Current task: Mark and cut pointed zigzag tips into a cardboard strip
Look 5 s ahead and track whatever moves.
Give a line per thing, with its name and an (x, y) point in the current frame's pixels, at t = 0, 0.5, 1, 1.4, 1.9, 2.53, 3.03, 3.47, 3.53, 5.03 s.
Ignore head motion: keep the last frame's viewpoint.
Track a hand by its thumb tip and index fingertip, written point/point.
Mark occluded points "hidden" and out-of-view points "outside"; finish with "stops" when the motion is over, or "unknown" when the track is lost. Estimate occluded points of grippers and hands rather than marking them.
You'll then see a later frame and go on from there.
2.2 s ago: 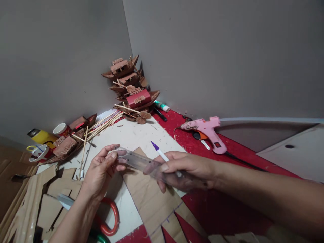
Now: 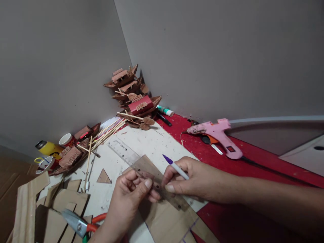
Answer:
clear plastic ruler: (147, 175) (146, 174) (142, 169) (138, 164) (134, 164) (133, 164) (133, 160) (134, 158) (135, 162) (147, 215)
white marker with purple tip: (179, 169) (179, 170) (180, 166) (184, 158) (187, 155) (186, 155) (187, 154) (189, 151) (188, 153) (190, 179)
left hand: (153, 178)/(153, 181) (154, 178)/(153, 180) (148, 175)/(149, 177) (144, 171)/(144, 174) (143, 170)/(143, 171) (143, 171)/(143, 174) (134, 167)/(132, 166) (103, 158)/(90, 143) (121, 166)/(112, 148) (139, 181)/(126, 169)
right hand: (168, 190)/(165, 190) (168, 191)/(165, 191) (170, 187)/(163, 184) (164, 169)/(167, 174) (164, 163)/(168, 169) (164, 162)/(166, 167) (165, 158)/(168, 164) (167, 154)/(169, 160) (167, 156)/(168, 162) (175, 164)/(164, 164)

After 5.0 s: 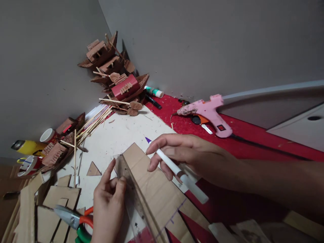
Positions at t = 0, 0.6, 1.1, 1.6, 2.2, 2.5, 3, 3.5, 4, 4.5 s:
clear plastic ruler: (136, 204) (151, 194) (149, 193) stops
white marker with purple tip: (176, 170) (179, 166) (176, 156) (174, 147) (150, 148) (150, 148) (150, 150) (148, 152) stops
left hand: (126, 174)/(114, 161) (139, 186)/(134, 169) (148, 196)/(137, 168) (148, 203)/(130, 165) (148, 206)/(139, 178) (148, 208)/(141, 179) (147, 208)/(142, 181) (147, 209)/(144, 183) (147, 209)/(141, 181) (147, 210)/(140, 180)
right hand: (160, 155)/(148, 156) (159, 164)/(156, 159) unknown

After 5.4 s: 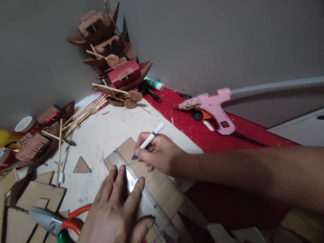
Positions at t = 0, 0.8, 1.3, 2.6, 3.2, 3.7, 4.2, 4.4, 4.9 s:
clear plastic ruler: (142, 198) (133, 203) (133, 204) (133, 204) (134, 203) (148, 196) (161, 192) (165, 193) (160, 188)
white marker with purple tip: (149, 140) (148, 140) (148, 156) (143, 166) (151, 142) (150, 133) (149, 128) (149, 127) (151, 124)
left hand: (145, 217)/(143, 179) (134, 226)/(126, 181) (134, 229)/(121, 182) (137, 229)/(126, 182) (138, 227)/(128, 181) (152, 211)/(142, 169) (163, 207)/(155, 161) (163, 207)/(152, 160) (150, 189)/(142, 154)
right hand: (135, 153)/(138, 153) (134, 153)/(137, 154) (134, 164)/(132, 166) (132, 173)/(133, 176) (135, 146)/(136, 148) (136, 133)/(137, 135) (136, 130)/(137, 130) (136, 129)/(138, 128) (138, 125)/(141, 125)

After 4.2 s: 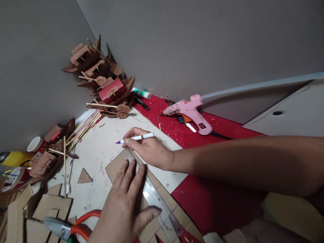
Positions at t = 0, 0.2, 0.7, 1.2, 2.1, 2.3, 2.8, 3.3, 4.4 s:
clear plastic ruler: (151, 194) (154, 195) (152, 191) (151, 190) (152, 189) (150, 189) (150, 189) (150, 189) (131, 179)
white marker with purple tip: (136, 138) (136, 138) (137, 135) (138, 136) (155, 146) (154, 146) (152, 149) (152, 150) (151, 175)
left hand: (155, 208)/(144, 167) (155, 207)/(141, 167) (144, 193)/(134, 161) (146, 193)/(134, 160) (148, 195)/(131, 162) (148, 195)/(132, 163) (149, 196)/(132, 163) (148, 196)/(130, 164) (124, 187)/(105, 186)
right hand: (125, 141)/(126, 141) (125, 140)/(126, 140) (126, 137)/(128, 138) (127, 139)/(129, 139) (146, 154)/(146, 157) (146, 155)/(146, 158) (144, 157)/(145, 160) (144, 157)/(145, 160) (151, 195)/(140, 177)

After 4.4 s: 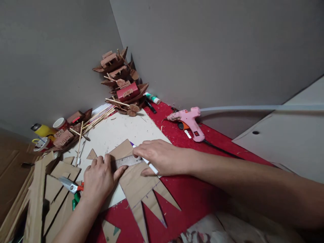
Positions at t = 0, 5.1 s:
white marker with purple tip: (146, 160) (148, 142)
left hand: (124, 166)/(109, 162) (130, 193)/(127, 173)
right hand: (143, 173)/(137, 159) (139, 147)/(131, 145)

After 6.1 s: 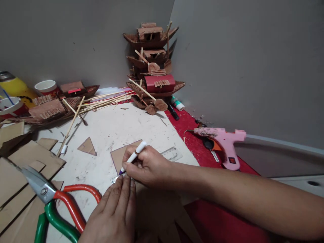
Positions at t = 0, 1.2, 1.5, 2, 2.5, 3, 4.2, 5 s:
clear plastic ruler: (148, 167) (145, 169) (146, 169) (145, 169) (148, 173) (149, 178) (127, 198) (90, 153)
white marker with purple tip: (133, 157) (145, 141) (148, 138) (154, 136) (181, 138) (175, 164) (204, 208) (163, 231)
cardboard strip with zigzag tips: (153, 196) (153, 196) (153, 196) (153, 196) (153, 196) (153, 196) (153, 196) (144, 189)
left hand: (141, 224)/(134, 184) (148, 223)/(135, 185) (148, 224)/(135, 184) (145, 226)/(135, 184) (142, 225)/(136, 190) (139, 224)/(137, 193) (89, 190)/(88, 184) (57, 162)/(53, 164)
right hand: (126, 167)/(131, 172) (143, 152)/(147, 157) (147, 149)/(153, 153) (153, 146)/(159, 151) (162, 140)/(156, 143) (176, 172)/(163, 162) (180, 218)/(179, 188) outside/(145, 227)

